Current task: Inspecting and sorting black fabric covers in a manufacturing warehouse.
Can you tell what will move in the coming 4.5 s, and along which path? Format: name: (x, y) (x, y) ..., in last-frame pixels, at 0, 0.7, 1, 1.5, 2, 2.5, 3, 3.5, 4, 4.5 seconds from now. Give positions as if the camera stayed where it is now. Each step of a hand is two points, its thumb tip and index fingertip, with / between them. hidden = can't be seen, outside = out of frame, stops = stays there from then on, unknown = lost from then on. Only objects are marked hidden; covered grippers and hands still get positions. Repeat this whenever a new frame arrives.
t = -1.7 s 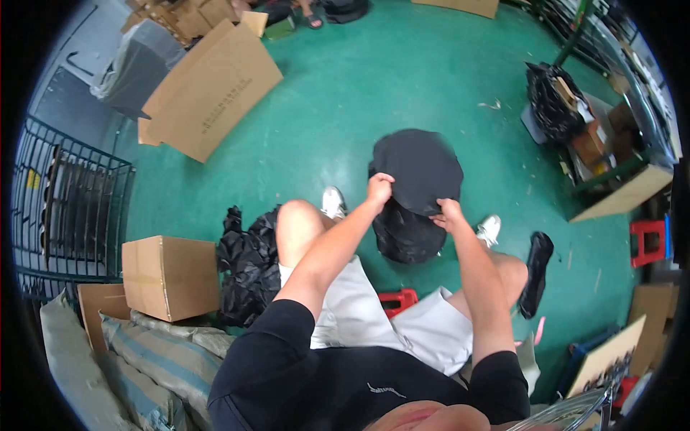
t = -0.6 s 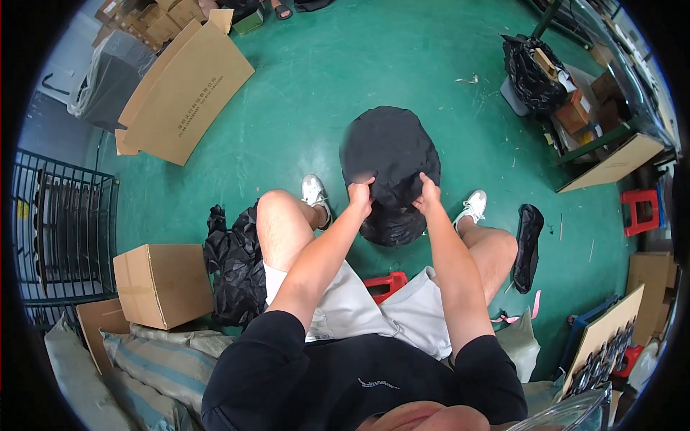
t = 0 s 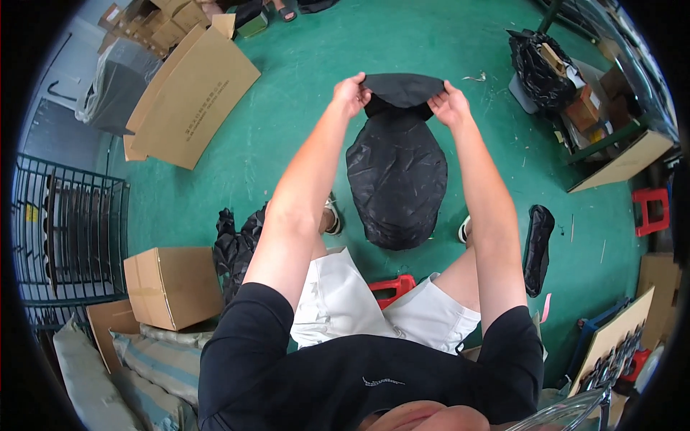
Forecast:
black fabric cover: (402, 93) (402, 151) (399, 160) (397, 165) (397, 165) (394, 168) (400, 169) (395, 170) (399, 168) (400, 171)
left hand: (364, 72)/(366, 80) (371, 165)/(374, 171) (369, 181)/(371, 187) (373, 193)/(372, 198) (373, 201)/(368, 205) (365, 198)/(362, 209) (376, 202)/(371, 212) (373, 206)/(368, 215) (386, 175)/(372, 157) (395, 163)/(379, 141)
right hand: (444, 79)/(434, 81) (440, 173)/(433, 172) (438, 184)/(434, 185) (428, 194)/(428, 196) (430, 200)/(431, 201) (424, 201)/(424, 206) (435, 201)/(435, 208) (404, 193)/(418, 173) unknown

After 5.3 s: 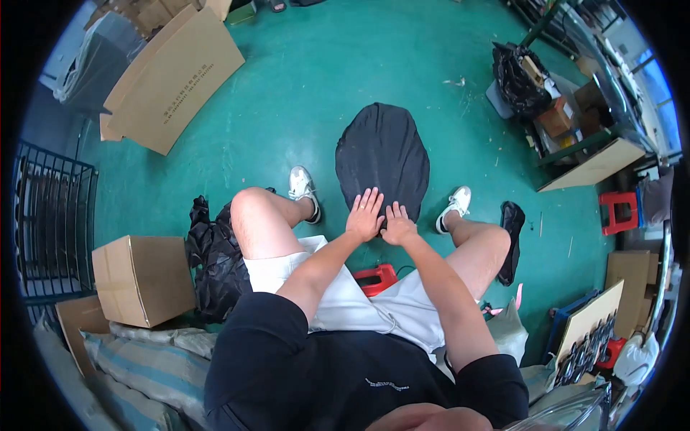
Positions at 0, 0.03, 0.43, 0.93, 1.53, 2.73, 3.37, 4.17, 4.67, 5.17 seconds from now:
black fabric cover: (382, 159) (382, 160) (344, 146) stops
heap of crumpled black covers: (219, 261) (219, 261) (219, 261) (219, 261) (219, 261) (219, 261) (219, 261) (219, 263) (222, 262) (233, 257)
left hand: (382, 216)/(380, 192) (383, 216)/(381, 192) (390, 258)/(389, 251) (252, 262)/(242, 267) (305, 295)/(305, 299) (324, 283)/(324, 285) (322, 282)/(320, 283) (225, 286)/(207, 296) (251, 278)/(232, 279) (287, 277)/(278, 274)
right hand: (382, 226)/(390, 205) (385, 226)/(391, 210) (489, 186)/(491, 192) (493, 196)/(497, 213) (495, 196)/(508, 206) (498, 193)/(507, 205) (495, 201)/(504, 206) (529, 206)/(524, 214) (545, 210)/(545, 213) (540, 214)/(542, 218)

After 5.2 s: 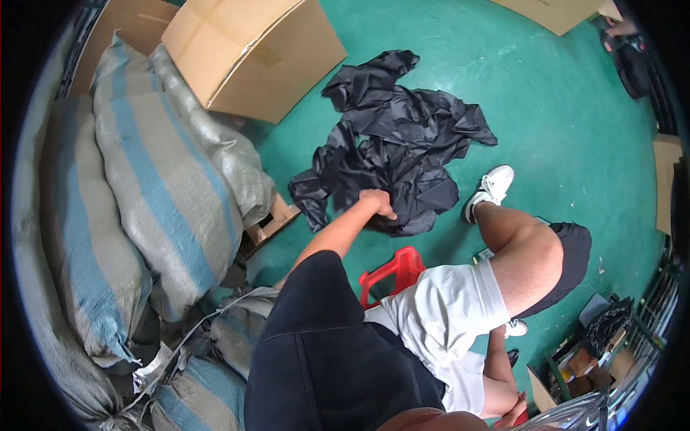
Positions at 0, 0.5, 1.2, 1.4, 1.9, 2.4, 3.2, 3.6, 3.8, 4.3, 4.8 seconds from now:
black fabric cover: hidden hidden (345, 166) (345, 166) (345, 166) (345, 166) (356, 166) (416, 203) (472, 205) (431, 193) (641, 196)
heap of crumpled black covers: (394, 162) (398, 158) (417, 187) (440, 138) stops
black fabric cover: (369, 78) (369, 78) (369, 78) (369, 78) (399, 75) (442, 130) (442, 130) (442, 130) hidden hidden hidden
left hand: (394, 219)/(384, 200) (397, 111)/(383, 78) (433, 219)/(432, 190) (417, 130)/(406, 116) (426, 107)/(415, 79) (421, 224)/(427, 204) (338, 182)/(331, 166) (386, 199)/(389, 177) (419, 202)/(420, 176) (399, 153)/(388, 140) (619, 118)/(609, 111)
right hand: (519, 393)/(515, 393) (513, 395)/(510, 393) (520, 391)/(514, 388) (517, 391)/(512, 389) (518, 392)/(517, 391) (521, 392)/(511, 395) (528, 389)/(517, 397) (532, 379)/(519, 387) (525, 380)/(515, 387) (570, 392)/(576, 379) unknown

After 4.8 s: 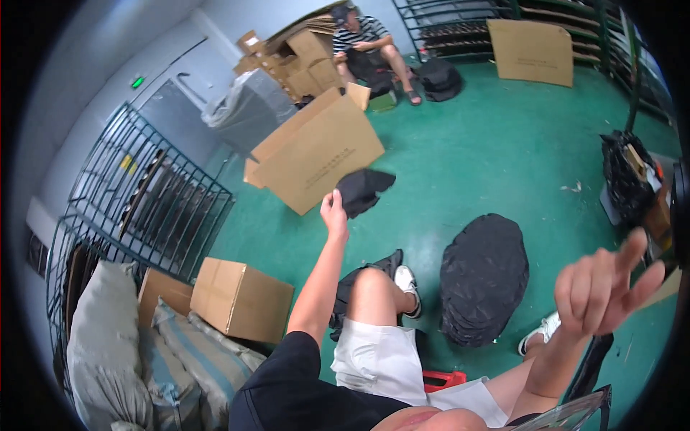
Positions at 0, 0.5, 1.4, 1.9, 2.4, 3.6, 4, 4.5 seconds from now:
black fabric cover: (363, 190) (464, 183) (477, 197) (476, 200) (468, 200) (472, 206) (478, 195) (460, 205)
left hand: (335, 190)/(339, 192) (434, 184)/(439, 192) (474, 193)/(464, 184) (469, 193)/(459, 185) (454, 193)/(455, 186) (461, 185)/(468, 181) (472, 194)/(484, 188) (470, 212)/(487, 200)
right hand: (658, 273)/(634, 233) (631, 220)/(594, 174) (635, 262)/(603, 205) (651, 248)/(625, 190) (641, 255)/(613, 192) (638, 225)/(582, 190) (512, 222)/(515, 216) (498, 226)/(506, 213)

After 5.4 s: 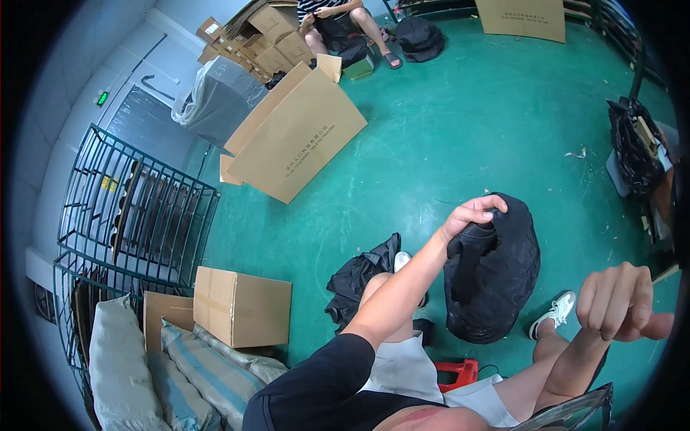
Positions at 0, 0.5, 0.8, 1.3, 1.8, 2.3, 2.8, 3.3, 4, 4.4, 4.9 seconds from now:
black fabric cover: (472, 256) (478, 255) (479, 260) (485, 251) (501, 258) (497, 249) (500, 240) (500, 245) (482, 224) (482, 226) (489, 242)
left hand: (490, 218)/(504, 208) (488, 208)/(500, 209) (493, 211)/(503, 208) (479, 210)/(487, 191) (489, 194)/(494, 207) (483, 185)/(490, 201) (466, 170)/(473, 184) (483, 211)/(487, 216) (467, 187)/(491, 189) (459, 192)/(487, 195) (466, 206)/(493, 212)

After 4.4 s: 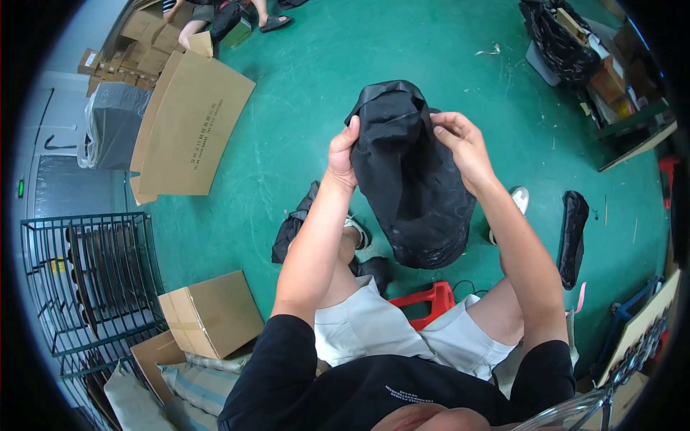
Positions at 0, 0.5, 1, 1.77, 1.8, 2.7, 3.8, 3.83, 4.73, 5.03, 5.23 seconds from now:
black fabric cover: (391, 145) (405, 161) (412, 149) (422, 134) (422, 135) (420, 155) (421, 152) (423, 152) (424, 151) (425, 157) (424, 157)
left hand: (349, 116)/(386, 109) (362, 129)/(399, 126) (335, 110)/(374, 106) (356, 106)/(391, 102) (358, 105)/(391, 102) (366, 106)/(383, 116) (366, 102)/(384, 112) (367, 101)/(384, 111) (360, 115)/(388, 115) (374, 134)/(389, 118) (362, 132)/(380, 116)
right hand: (438, 131)/(435, 117) (425, 152)/(424, 124) (473, 142)/(454, 106) (482, 112)/(473, 99) (484, 110)/(475, 98) (465, 127)/(470, 123) (483, 118)/(474, 116) (483, 119)/(474, 115) (473, 144)/(450, 114) (487, 148)/(459, 114) (492, 153)/(454, 118)

